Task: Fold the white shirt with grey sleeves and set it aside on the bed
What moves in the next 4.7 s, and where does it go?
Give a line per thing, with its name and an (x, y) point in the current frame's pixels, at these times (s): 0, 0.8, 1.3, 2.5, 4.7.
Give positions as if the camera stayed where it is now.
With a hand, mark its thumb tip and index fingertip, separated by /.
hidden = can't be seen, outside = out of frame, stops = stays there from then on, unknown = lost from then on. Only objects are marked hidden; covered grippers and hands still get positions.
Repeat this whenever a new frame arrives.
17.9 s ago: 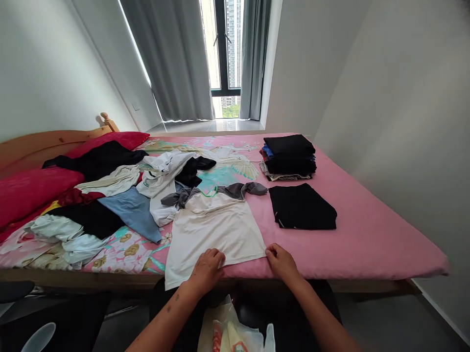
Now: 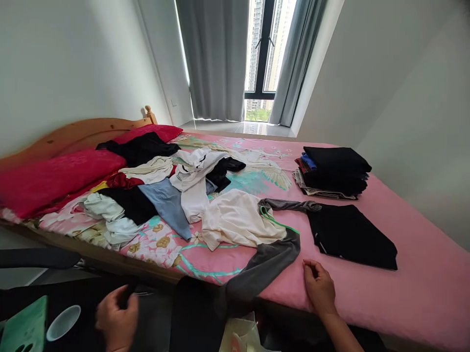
white shirt with grey sleeves: (241, 221) (241, 220) (260, 226) (264, 240) (358, 255)
left hand: (148, 283)/(143, 279) (209, 234)/(208, 238) (222, 248)/(218, 249) (231, 289)/(234, 280) unknown
right hand: (306, 264)/(304, 260) (290, 254)/(289, 262) (348, 232)/(342, 236) (321, 272)/(314, 264) unknown

